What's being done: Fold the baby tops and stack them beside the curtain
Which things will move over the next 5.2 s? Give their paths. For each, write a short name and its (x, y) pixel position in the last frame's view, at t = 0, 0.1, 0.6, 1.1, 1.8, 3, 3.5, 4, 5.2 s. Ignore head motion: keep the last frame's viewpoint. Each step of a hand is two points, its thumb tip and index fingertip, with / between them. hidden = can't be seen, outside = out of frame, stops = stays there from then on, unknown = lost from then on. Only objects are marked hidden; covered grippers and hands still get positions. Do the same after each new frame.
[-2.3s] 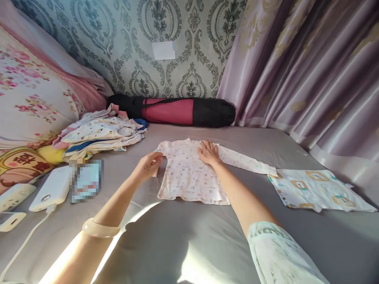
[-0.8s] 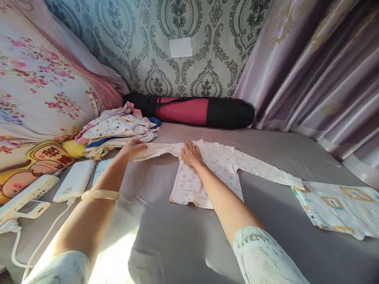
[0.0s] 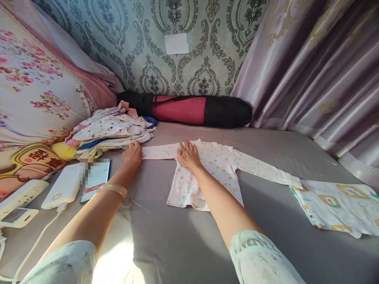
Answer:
left hand: (142, 148)/(139, 145) (142, 147)/(139, 142) (180, 150)/(179, 146) (148, 153)/(148, 147) (155, 155)/(154, 149) (162, 169)/(157, 173) unknown
right hand: (178, 149)/(180, 144) (179, 150)/(180, 144) (180, 152)/(181, 143) (179, 151)/(180, 144) (213, 154)/(216, 146) (239, 199)/(249, 213) (236, 207)/(245, 218) (243, 205)/(239, 192) (243, 170)/(233, 168)

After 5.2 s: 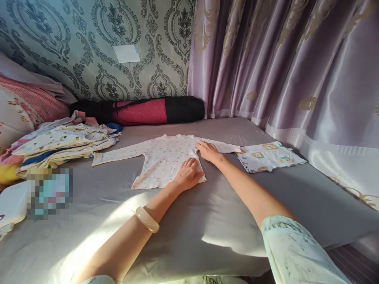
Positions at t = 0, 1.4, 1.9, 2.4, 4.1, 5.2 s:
left hand: (202, 173)/(201, 164) (148, 157)/(143, 158) (143, 155)/(143, 157) (156, 160)/(159, 154) (163, 169)/(164, 159) (198, 147)/(196, 140)
right hand: (201, 149)/(195, 150) (156, 164)/(160, 155) (145, 173)/(150, 161) (170, 164)/(171, 154) (230, 148)/(232, 144) (223, 121)/(224, 121)

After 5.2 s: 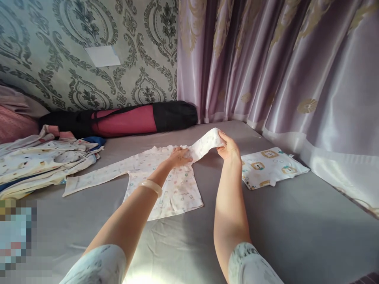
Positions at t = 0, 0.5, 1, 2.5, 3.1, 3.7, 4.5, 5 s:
left hand: (192, 159)/(189, 151) (194, 162)/(189, 146) (176, 151)/(172, 148) (145, 164)/(148, 157) (144, 166)/(148, 157) (154, 159)/(157, 152) (158, 162)/(157, 156) (155, 161)/(153, 154)
right hand: (218, 131)/(219, 131) (208, 127)/(208, 126) (181, 132)/(183, 130) (171, 156)/(179, 149) (174, 154)/(183, 147) (161, 158)/(161, 150) (166, 158)/(168, 151) (171, 155)/(176, 146)

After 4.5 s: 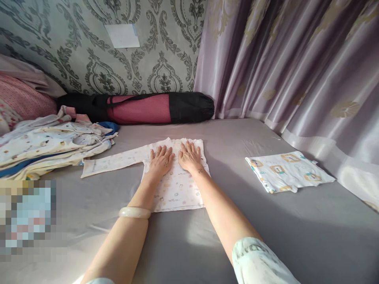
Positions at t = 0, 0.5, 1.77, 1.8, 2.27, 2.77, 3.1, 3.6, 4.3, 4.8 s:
left hand: (172, 154)/(171, 147) (170, 152)/(167, 145) (102, 160)/(90, 164) (102, 160)/(89, 164) (97, 165)/(89, 168) unknown
right hand: (181, 151)/(182, 143) (186, 148)/(191, 140) (160, 148)/(165, 142) (160, 148)/(165, 141) (156, 147)/(155, 144) (146, 158)/(150, 151) (141, 164)/(149, 146) (175, 141)/(170, 143) (183, 147)/(183, 140) (190, 150)/(186, 138)

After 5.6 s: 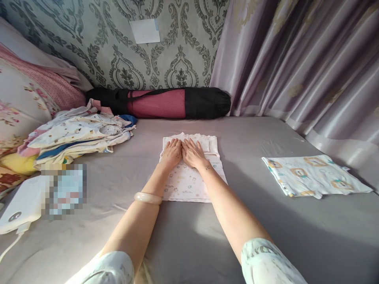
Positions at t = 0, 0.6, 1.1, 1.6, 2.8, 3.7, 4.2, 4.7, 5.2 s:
left hand: (180, 148)/(181, 141) (180, 146)/(174, 139) (178, 146)/(170, 139) (184, 147)/(182, 140) (178, 144)/(173, 139) (186, 149)/(185, 142) (183, 160)/(181, 149) (160, 192)/(165, 175) (159, 204)/(163, 191)
right hand: (183, 149)/(181, 142) (192, 146)/(197, 139) (202, 145)/(207, 139) (188, 148)/(187, 140) (202, 143)/(208, 137) (189, 147)/(188, 141) (191, 161)/(191, 149) (206, 201)/(199, 184) (229, 205)/(219, 201)

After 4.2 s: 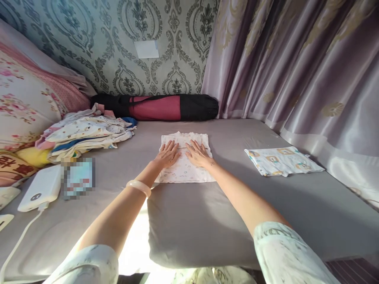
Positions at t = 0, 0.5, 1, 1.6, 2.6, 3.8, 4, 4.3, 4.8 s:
pale pink patterned long-sleeved baby top: (185, 157) (184, 159) (185, 159) (185, 158) (186, 151) (185, 143) stops
left hand: (180, 153)/(178, 144) (161, 177)/(164, 164) (161, 183)/(163, 177) (156, 175)/(157, 178) (158, 162)/(159, 161) (163, 135)/(163, 135) (164, 137)/(162, 139) stops
right hand: (186, 152)/(186, 144) (199, 180)/(193, 169) (216, 182)/(209, 181) (219, 177)/(210, 178) (216, 164)/(211, 164) (206, 135)/(207, 137) stops

